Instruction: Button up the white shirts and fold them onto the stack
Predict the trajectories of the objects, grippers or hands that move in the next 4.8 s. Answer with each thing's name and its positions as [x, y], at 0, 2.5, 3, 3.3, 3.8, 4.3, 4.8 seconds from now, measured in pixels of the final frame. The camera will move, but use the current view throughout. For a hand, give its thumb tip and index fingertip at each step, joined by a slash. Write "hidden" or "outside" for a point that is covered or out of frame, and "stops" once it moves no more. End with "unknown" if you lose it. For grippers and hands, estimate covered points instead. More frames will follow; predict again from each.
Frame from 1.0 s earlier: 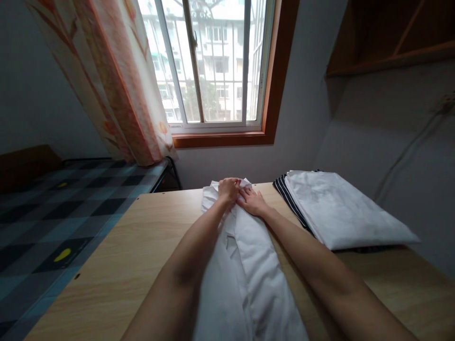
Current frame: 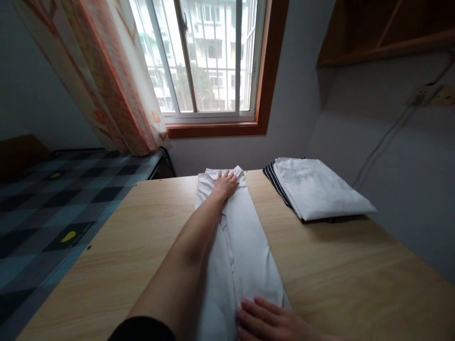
white button-up shirt: [235, 248] [235, 272] [236, 251] [236, 238] [238, 234] [235, 237] [234, 235]
left hand: [239, 183]/[240, 177] outside unknown

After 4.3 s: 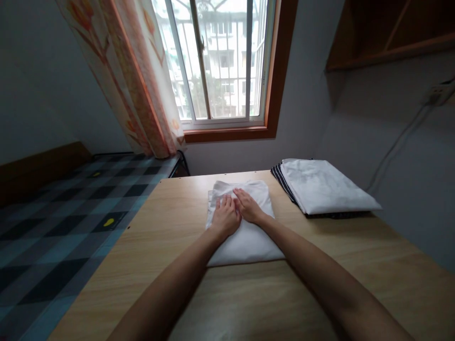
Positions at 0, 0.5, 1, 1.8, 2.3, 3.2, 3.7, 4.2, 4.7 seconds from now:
white button-up shirt: [243, 225] [242, 224] [242, 224] [242, 224] [242, 224] [272, 178] [323, 181] [322, 178] [324, 184]
left hand: [239, 212]/[235, 198] [238, 209]/[227, 197] [229, 186]/[227, 178] [226, 190]/[218, 183] [202, 214]/[202, 213] [249, 181]/[249, 169] [311, 187]/[300, 176] [324, 197]/[317, 179] [328, 210]/[316, 193]
right hand: [235, 198]/[233, 190] [248, 197]/[251, 187] [238, 178]/[239, 176] [251, 194]/[255, 186] [275, 209]/[275, 205] [295, 176]/[286, 170] [348, 185]/[348, 176] [330, 178]/[331, 166] [319, 183]/[319, 176]

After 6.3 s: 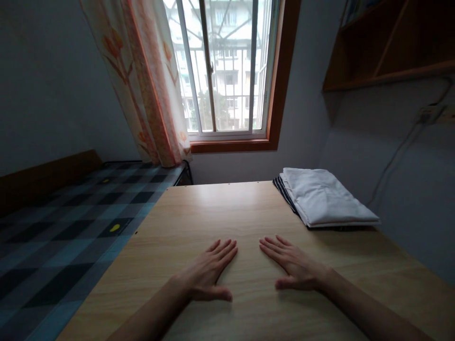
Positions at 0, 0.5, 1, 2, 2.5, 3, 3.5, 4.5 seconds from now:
white button-up shirt: [325, 195] [325, 195] [325, 195] [322, 195] [283, 220] [253, 239] [255, 251] [257, 267]

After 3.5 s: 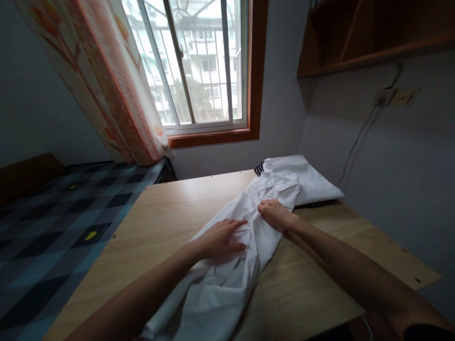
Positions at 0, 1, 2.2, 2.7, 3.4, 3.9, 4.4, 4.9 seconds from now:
white button-up shirt: [235, 239] [237, 253] [242, 250] [241, 245] [241, 241] stops
left hand: [246, 252]/[250, 230] [170, 236]/[170, 231] [145, 213]/[144, 211] [233, 199]/[231, 189] [230, 192]/[229, 191] stops
right hand: [263, 213]/[261, 214] [276, 195]/[270, 195] [323, 191]/[321, 192] [233, 190]/[232, 186] [234, 187]/[233, 188] [236, 189]/[234, 190] [241, 195]/[237, 185] [236, 193]/[234, 193]

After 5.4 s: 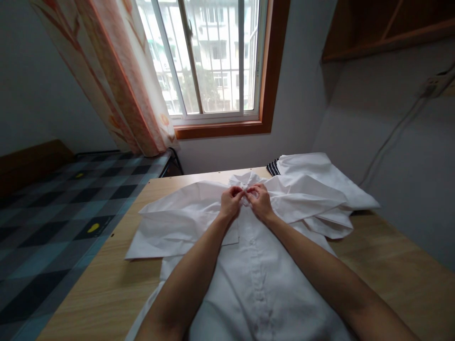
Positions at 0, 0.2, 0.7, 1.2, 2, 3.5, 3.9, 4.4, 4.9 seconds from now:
white button-up shirt: [253, 246] [253, 246] [252, 247] [253, 246] [252, 247] [245, 248] [242, 246] [249, 247] [252, 248]
left hand: [245, 191]/[243, 193] [245, 192]/[244, 193] [245, 192]/[244, 195] [247, 191]/[244, 195] [245, 191]/[246, 191] [240, 212]/[235, 199] [237, 203]/[233, 192] [238, 197]/[239, 197] [238, 198]/[237, 200]
right hand: [247, 192]/[247, 192] [246, 192]/[247, 194] [246, 193]/[247, 194] [247, 193]/[247, 194] [248, 192]/[248, 193] [243, 184]/[239, 184] [244, 204]/[247, 195] [249, 212]/[248, 198] [245, 197]/[244, 195]

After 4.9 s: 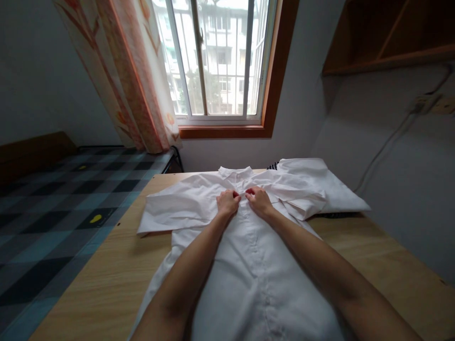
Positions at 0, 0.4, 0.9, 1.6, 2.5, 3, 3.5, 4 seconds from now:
left hand: [240, 197]/[239, 198] [240, 194]/[240, 195] [240, 195]/[240, 195] [242, 196]/[242, 196] [234, 193]/[236, 192] [243, 204]/[242, 206] [242, 209]/[242, 210] [247, 211]/[241, 213]
right hand: [247, 196]/[246, 194] [244, 196]/[242, 195] [242, 195]/[242, 196] [243, 196]/[243, 198] [252, 189]/[250, 191] [251, 184]/[250, 184] [245, 210]/[245, 211] [244, 210]/[245, 213]

